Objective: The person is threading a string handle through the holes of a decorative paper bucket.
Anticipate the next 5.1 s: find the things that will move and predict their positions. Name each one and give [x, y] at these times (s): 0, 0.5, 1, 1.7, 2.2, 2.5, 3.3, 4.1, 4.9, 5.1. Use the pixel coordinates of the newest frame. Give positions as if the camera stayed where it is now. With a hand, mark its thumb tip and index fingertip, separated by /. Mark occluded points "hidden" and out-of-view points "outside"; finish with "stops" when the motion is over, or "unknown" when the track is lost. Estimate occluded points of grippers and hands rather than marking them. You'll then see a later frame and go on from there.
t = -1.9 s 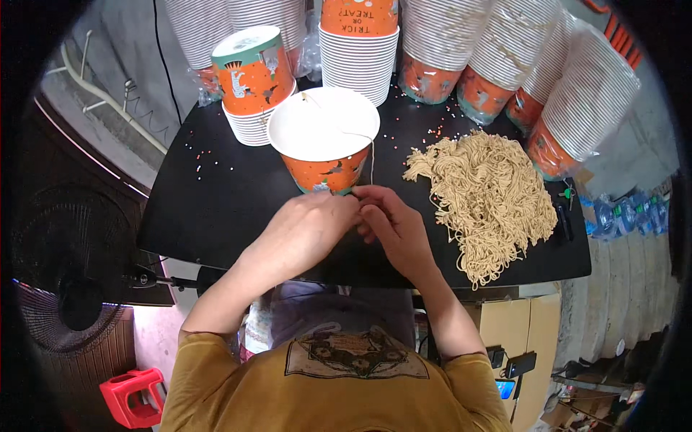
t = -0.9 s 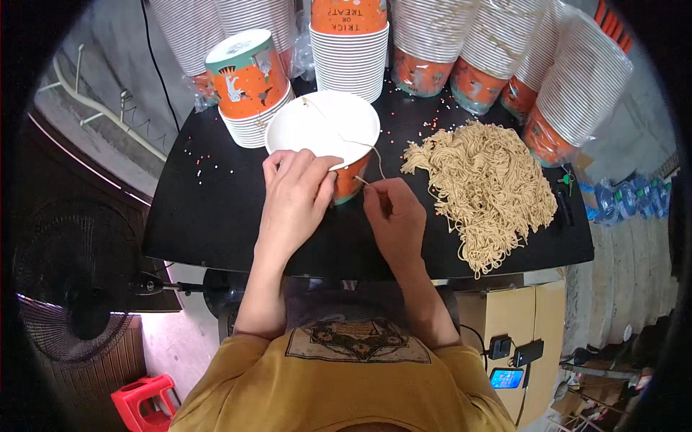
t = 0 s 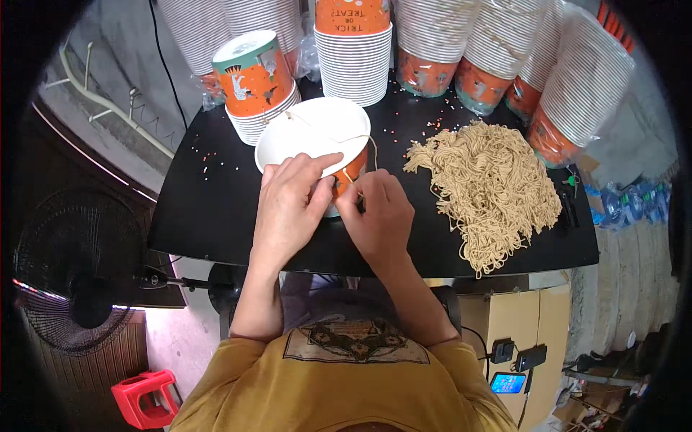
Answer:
tan string handle: [370, 137] [372, 138] [378, 145] [383, 151] [382, 149] [387, 149] [379, 157] [372, 112] [358, 92] [362, 92]
left hand: [326, 181]/[337, 159] [330, 181]/[341, 157] [334, 184]/[345, 159] [350, 203]/[345, 243] [342, 210]/[339, 239] [324, 212]/[329, 245] [341, 243]/[343, 233] [330, 162]/[337, 144] [328, 137]/[336, 115] [330, 138]/[338, 116]
right hand: [352, 189]/[362, 192] [355, 189]/[367, 193] [359, 193]/[372, 195] [359, 233]/[364, 223] [354, 229]/[355, 221] [345, 238]/[336, 225] [363, 241]/[367, 234] [368, 169]/[376, 166] [347, 143]/[360, 136] [346, 144]/[359, 138]

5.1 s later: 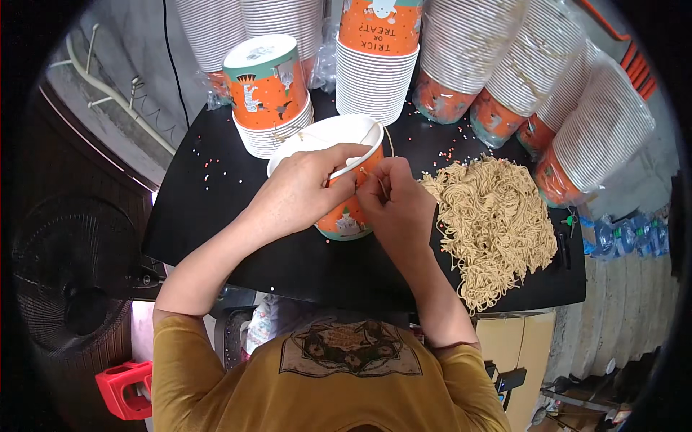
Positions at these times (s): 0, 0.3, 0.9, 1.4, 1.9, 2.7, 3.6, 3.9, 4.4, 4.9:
orange Halloween paper bucket: [333, 175] [336, 176] [355, 186] [354, 194] stops
tan string handle: [387, 130] [389, 132] [408, 156] [416, 184] [390, 192] [374, 185] [387, 198] [380, 205] [382, 211] [382, 200]
left hand: [349, 177]/[358, 151] [354, 183]/[363, 165] [379, 206]/[372, 204] [400, 182]/[394, 191] [403, 172]/[398, 178] [371, 206]/[373, 207] [383, 204]/[383, 204] [380, 197]/[384, 197] [377, 202]/[382, 194] [379, 205]/[384, 193]
right hand: [364, 183]/[378, 180] [365, 186]/[379, 183] [394, 220]/[403, 213] [421, 209]/[424, 199] [408, 195]/[404, 183] [375, 167]/[367, 159] [396, 210]/[404, 204] [380, 211]/[384, 211] [393, 220]/[394, 209] [391, 207]/[394, 194]

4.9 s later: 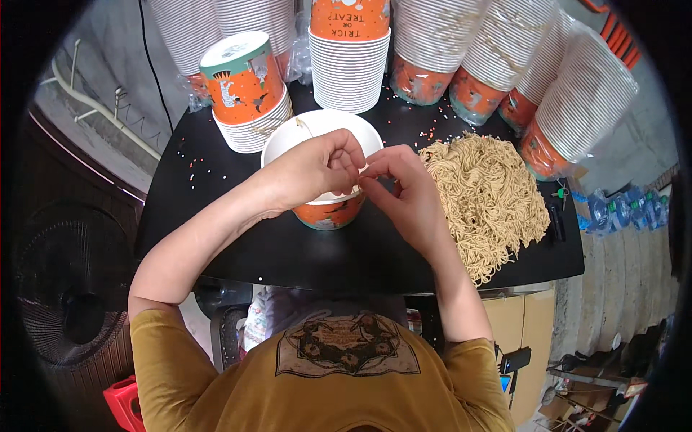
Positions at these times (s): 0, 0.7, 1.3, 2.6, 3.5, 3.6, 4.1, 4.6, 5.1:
tan string handle: [359, 178] [357, 177] [349, 172] [356, 177] [341, 178] [341, 178] [345, 175] [348, 174] [351, 173]
left hand: [356, 183]/[361, 170] [349, 178]/[349, 161] [322, 168]/[325, 156] [350, 172]/[348, 166] [337, 178]/[340, 160] stops
right hand: [369, 184]/[371, 171] [361, 182]/[365, 179] [360, 181]/[365, 181] [360, 181]/[363, 181] [346, 181]/[349, 183] [346, 182]/[352, 181] [353, 186]/[359, 174] [355, 182]/[363, 176] [357, 176]/[366, 173]

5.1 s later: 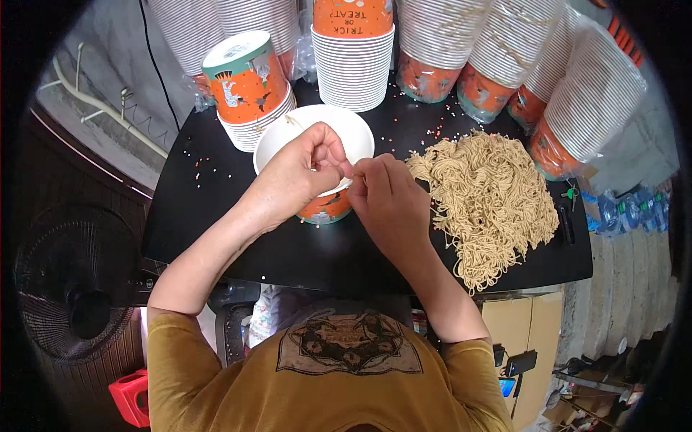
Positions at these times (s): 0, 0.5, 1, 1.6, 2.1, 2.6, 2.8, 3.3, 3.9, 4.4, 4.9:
tan string handle: [353, 173] [358, 176] [361, 174] [355, 171] [352, 167] [349, 158] [350, 155] [353, 154] stops
left hand: [339, 176]/[341, 160] [344, 184]/[349, 167] [353, 179]/[352, 167] [348, 175]/[344, 165] [346, 171]/[340, 166] [340, 167]/[334, 165] [338, 165]/[336, 162] [341, 172]/[345, 158] [345, 176]/[345, 160] [339, 170]/[334, 163] [339, 169]/[336, 163]
right hand: [359, 176]/[367, 172] [357, 176]/[369, 171] [364, 173]/[365, 187] [368, 167]/[361, 179] [364, 166]/[353, 172] [362, 164]/[352, 170] [353, 174]/[352, 172] [349, 176]/[354, 173] [355, 170]/[352, 169] [355, 172]/[353, 174] [353, 173]/[352, 175]

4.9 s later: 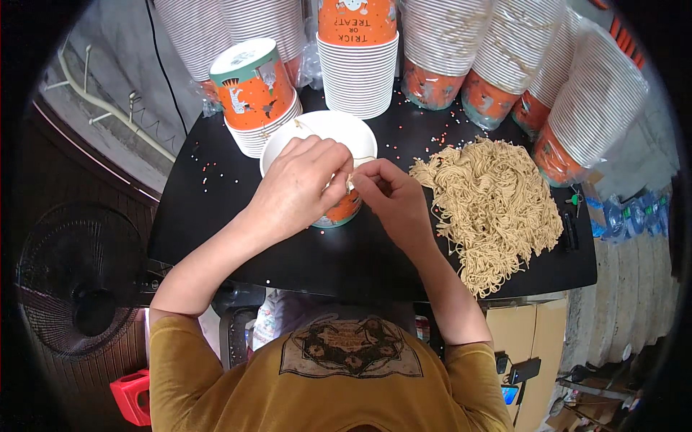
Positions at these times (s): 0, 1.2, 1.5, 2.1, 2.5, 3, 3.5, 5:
left hand: [343, 176]/[340, 170] [339, 173]/[337, 174] [338, 169]/[340, 169] [333, 166]/[326, 157] [339, 179]/[337, 171] [334, 173]/[332, 168] [339, 183]/[333, 178] [323, 186]/[332, 169]

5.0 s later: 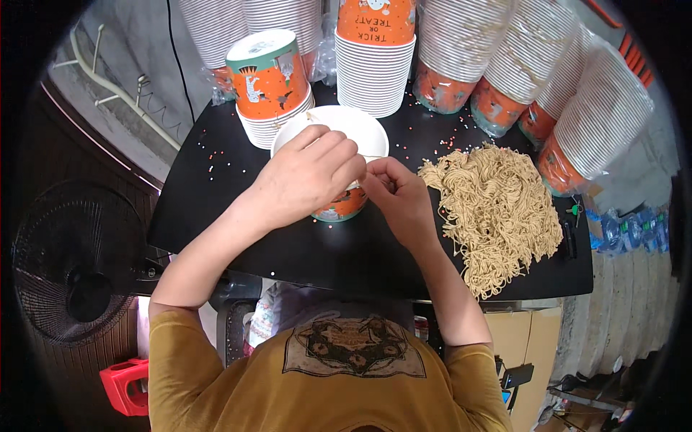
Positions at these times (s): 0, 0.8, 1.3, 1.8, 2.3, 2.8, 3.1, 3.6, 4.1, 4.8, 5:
tan string handle: [372, 157] [369, 156] [371, 156] [373, 154] [377, 154] [377, 164] [379, 167] [379, 172] [377, 171] [370, 177] [367, 179]
left hand: [339, 179]/[349, 163] [355, 180]/[353, 168] [359, 178]/[358, 168] [359, 177]/[363, 166] [365, 171]/[365, 160] [369, 165]/[373, 159] [366, 168]/[373, 165] [372, 172]/[372, 173] [372, 171]/[374, 174] [369, 170]/[383, 162] [363, 177]/[380, 162]
right hand: [362, 177]/[363, 178] [364, 176]/[361, 176] [370, 175]/[367, 174] [374, 179]/[369, 176] [379, 173]/[380, 162] [384, 179]/[386, 163] [386, 174]/[388, 156] [383, 167]/[389, 158] [383, 178]/[386, 168] [375, 179]/[380, 171] [373, 176]/[379, 170]

